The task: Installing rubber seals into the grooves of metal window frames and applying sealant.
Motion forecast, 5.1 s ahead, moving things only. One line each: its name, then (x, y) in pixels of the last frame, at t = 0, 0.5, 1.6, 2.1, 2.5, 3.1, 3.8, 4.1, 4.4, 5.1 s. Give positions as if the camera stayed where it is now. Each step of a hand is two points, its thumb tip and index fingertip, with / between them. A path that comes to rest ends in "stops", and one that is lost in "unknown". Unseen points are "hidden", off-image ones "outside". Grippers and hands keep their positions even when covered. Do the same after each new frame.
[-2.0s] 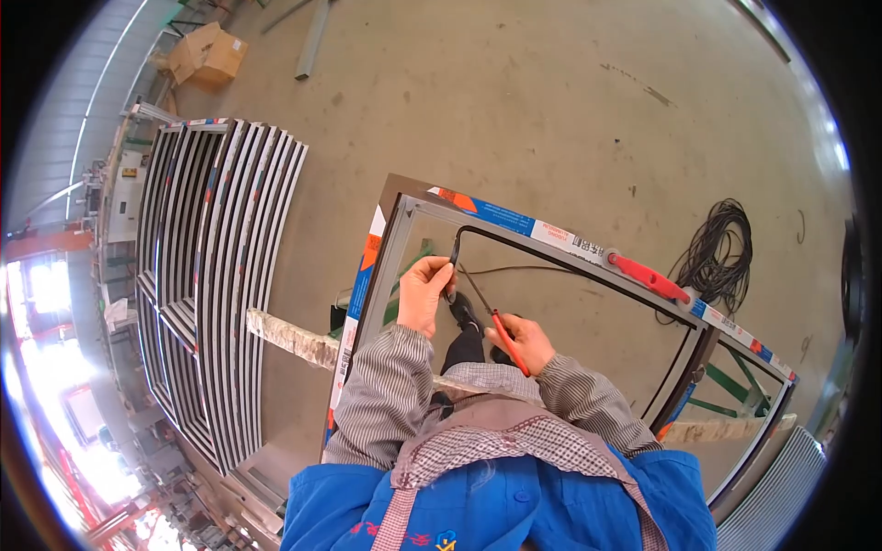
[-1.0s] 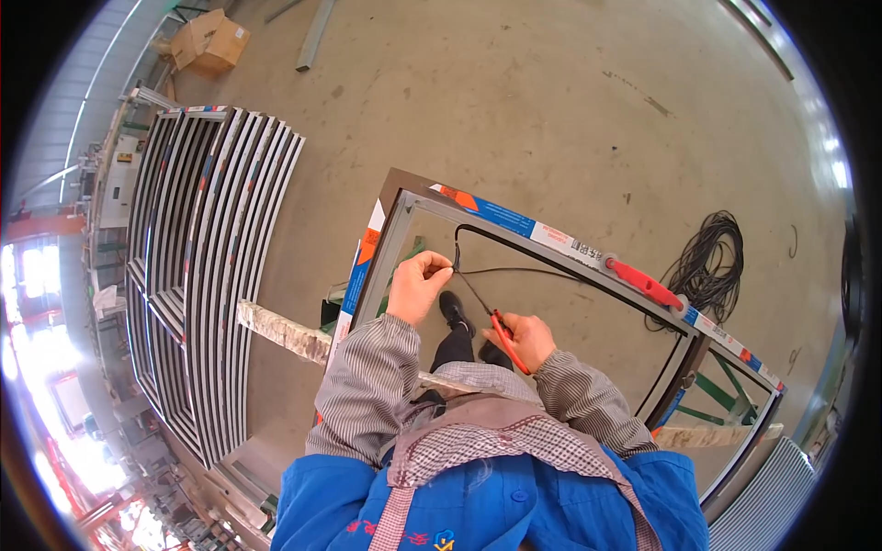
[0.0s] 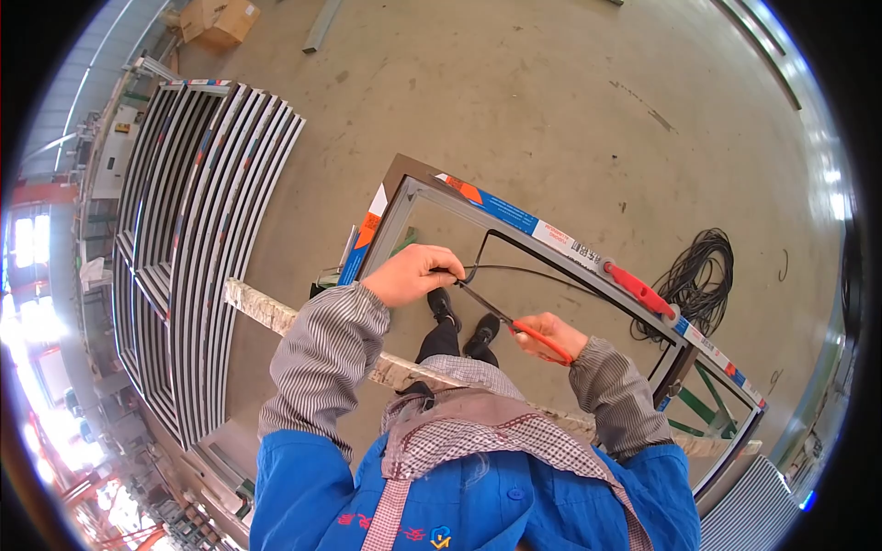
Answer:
red-handled scissors: (511, 324) (519, 335) (444, 295) (254, 350) (323, 296) (340, 298) (352, 337) (347, 336) (343, 337) (336, 354)
red double-wheel seal roller: (638, 289) (638, 289) (624, 274) (549, 235) (511, 211) (473, 196) (363, 298) (357, 293) (353, 295) (350, 320)
black rubber seal strip: (464, 277) (461, 268) (459, 269) (282, 287) (310, 228) (339, 222) (370, 226) (365, 229) (361, 229) (374, 237)
left hand: (451, 280)/(457, 278) (446, 278)/(452, 272) (443, 309)/(451, 275) (272, 308)/(274, 307) (305, 243)/(311, 231) (332, 245)/(341, 233) (335, 276)/(352, 280) (319, 273)/(339, 276) (315, 274)/(335, 278) (312, 294)/(332, 299)
right hand: (515, 337)/(523, 346) (517, 355)/(533, 336) (626, 295)/(637, 276) (546, 244)/(562, 233) (510, 223)/(527, 212) (465, 200)/(485, 191) (422, 246)/(427, 245) (443, 211)/(442, 205) (455, 222)/(446, 206) (448, 233)/(430, 202)

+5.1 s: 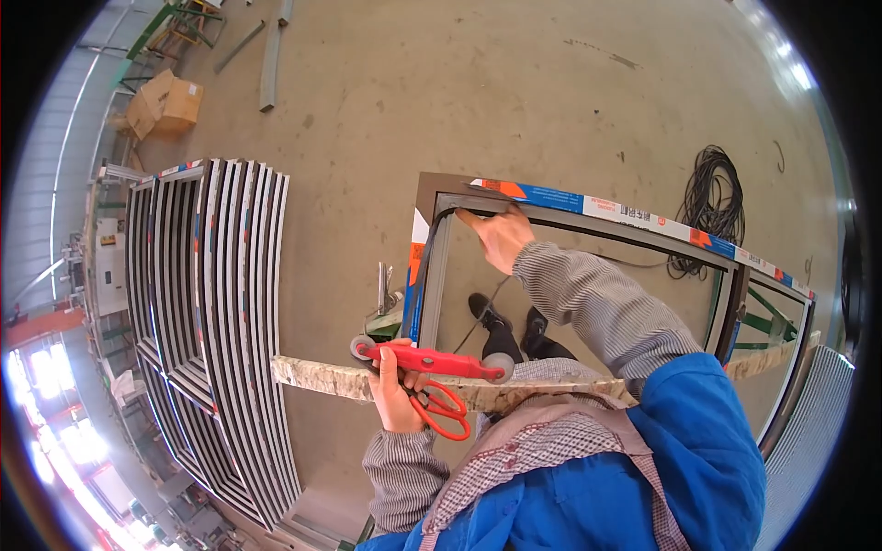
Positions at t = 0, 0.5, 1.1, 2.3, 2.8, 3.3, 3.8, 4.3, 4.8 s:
red-handled scissors: (429, 401) (455, 419) (456, 420) (454, 417) (455, 418) (453, 417) (450, 417) (449, 413) (443, 412)
red double-wheel seal roller: (431, 361) (463, 376) (465, 383) (466, 378) (465, 373) (464, 374) stops
black rubber seal strip: (423, 267) (440, 282) (452, 286) (444, 284) stops
left hand: (382, 348)/(403, 345) (414, 361)/(435, 359) (422, 365)/(441, 362) (426, 360)/(443, 357) (427, 358)/(442, 356) unknown
right hand: (490, 239)/(462, 213) (439, 225)/(436, 242) (448, 237)/(452, 239) (446, 230)/(441, 243) (447, 219)/(443, 234) (445, 209)/(446, 228) (449, 206)/(447, 217) (449, 220)/(446, 230) (451, 206)/(445, 220)

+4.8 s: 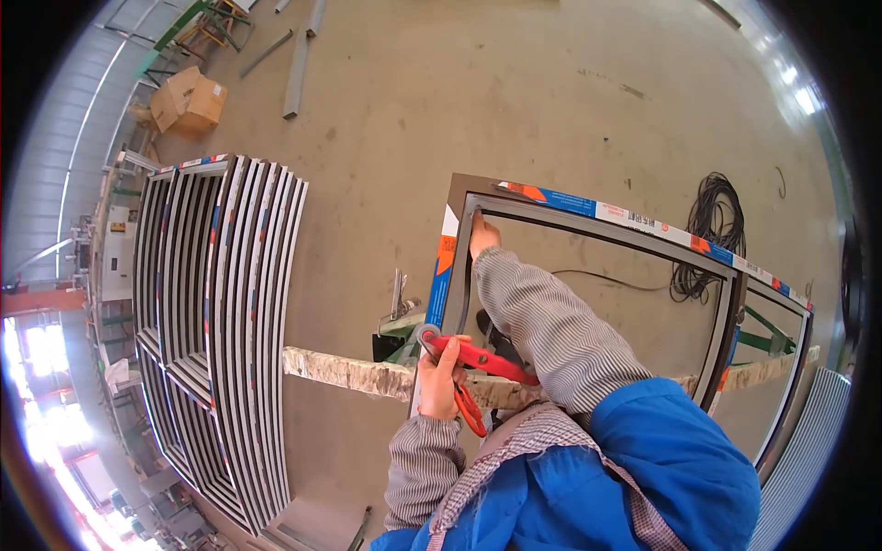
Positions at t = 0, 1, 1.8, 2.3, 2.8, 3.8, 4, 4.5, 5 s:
red-handled scissors: (463, 399) (472, 416) (487, 400) (496, 394) (480, 414) (420, 539) (419, 549) outside outside
red double-wheel seal roller: (481, 358) (549, 208) (485, 177) (467, 205) (466, 222) (422, 427) (422, 430) (411, 483) (400, 520)
black rubber seal strip: (466, 287) (461, 333) (439, 338) (445, 349) (441, 368) (381, 523) (384, 535) (379, 546) outside
left hand: (451, 340)/(464, 340) (472, 365)/(447, 348) (449, 369)/(450, 363) (449, 367)/(451, 363) (442, 379)/(435, 375) (381, 538)/(384, 537) (382, 544)/(381, 544) outside outside
right hand: (474, 213)/(466, 227) (554, 215)/(566, 209) (491, 173)/(491, 163) (478, 209)/(471, 195) (475, 238)/(470, 224) (436, 415)/(429, 405) (432, 423)/(428, 412) (418, 476)/(411, 467) (405, 510)/(400, 503)

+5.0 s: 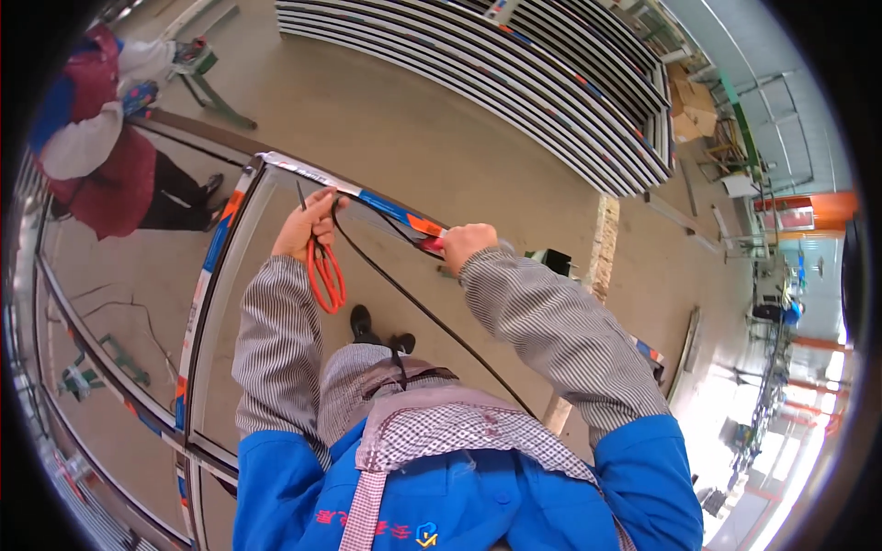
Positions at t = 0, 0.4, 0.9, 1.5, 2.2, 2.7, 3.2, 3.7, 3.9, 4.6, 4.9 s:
red-handled scissors: (320, 258) (299, 272) (322, 238) (260, 311) (207, 236) (241, 248) (225, 244) (228, 238) (231, 247) (271, 227) (279, 233)
red double-wheel seal roller: (446, 245) (538, 289) (493, 263) (375, 202) (335, 188) (422, 226) (415, 220) (400, 206) stops
black rubber seal strip: (342, 197) (306, 213) (335, 195) (309, 233) (211, 177) (243, 186) (230, 181) (232, 186) (235, 193) (200, 164) (199, 191)
left hand: (326, 195)/(330, 189) (293, 213)/(297, 205) (328, 194)/(323, 189) (288, 233)/(309, 238) (211, 179)/(221, 177) (241, 190)/(244, 194) (220, 184)/(227, 190) (225, 176)/(233, 182) (231, 180)/(238, 186) (192, 165)/(194, 172) (191, 198)/(193, 199)
right hand: (446, 251)/(460, 249) (522, 290)/(537, 288) (474, 262)/(494, 261) (373, 210)/(391, 205) (327, 194)/(346, 188) (407, 233)/(428, 230) (418, 236)/(428, 218) (272, 277)/(272, 247) (234, 276)/(235, 265) (275, 208)/(262, 243) (279, 222)/(275, 254)

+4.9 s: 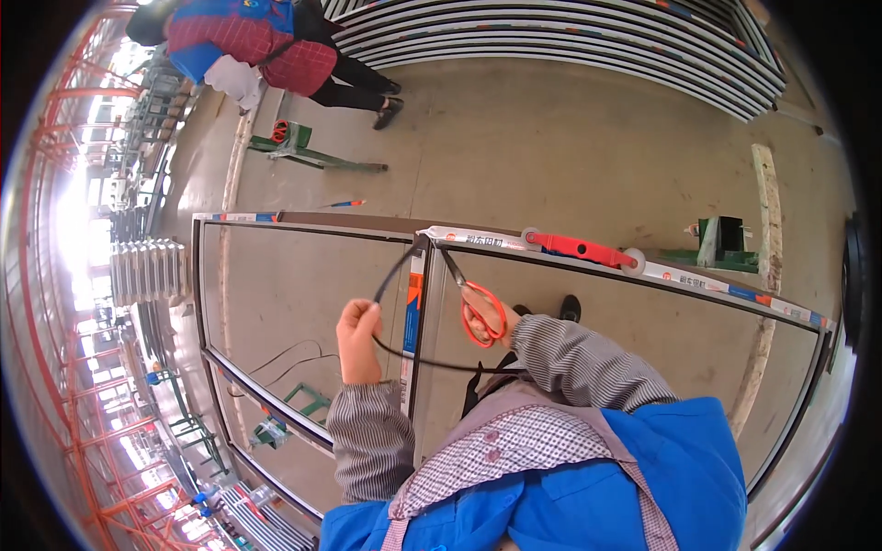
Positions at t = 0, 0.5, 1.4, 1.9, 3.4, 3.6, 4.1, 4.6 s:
red-handled scissors: (471, 299) (561, 322) (559, 280) (561, 278) hidden hidden hidden (337, 484)
black rubber seal strip: (379, 298) (492, 300) (524, 278) (530, 275) hidden hidden hidden outside
left hand: (373, 308)/(376, 306) (487, 276)/(490, 276) (461, 240)/(477, 239) (452, 239)/(471, 233) unknown
right hand: (467, 290)/(473, 319) (558, 342)/(571, 334) (568, 292)/(559, 261) (573, 289)/(562, 261) unknown

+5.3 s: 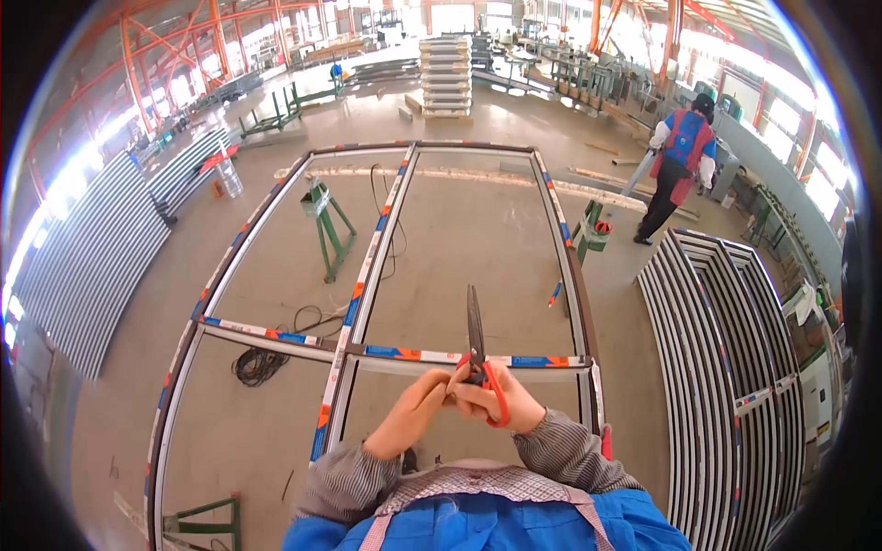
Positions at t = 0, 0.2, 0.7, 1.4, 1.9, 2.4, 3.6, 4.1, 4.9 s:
red-handled scissors: (482, 364) (505, 369) (511, 417) (502, 418) (489, 393) (438, 398) (333, 299) (334, 310) (347, 316)
black rubber seal strip: (455, 384) (470, 382) (473, 382) (477, 385) (487, 384) (462, 425) (457, 326) (460, 338) (453, 348)
left hand: (441, 385)/(451, 378) (456, 390)/(459, 392) (461, 388)/(458, 396) (465, 389)/(458, 395) (473, 391)/(472, 393) (433, 375)/(432, 356) (342, 251)/(344, 260) (341, 266)/(342, 277) (357, 279)/(356, 290)
right hand: (463, 386)/(461, 393) (487, 388)/(480, 386) (499, 434)/(505, 432) (496, 437)/(500, 438) (493, 407)/(494, 395) (457, 398)/(445, 400) (557, 396)/(553, 395) (563, 386)/(557, 388) (554, 390)/(547, 390)

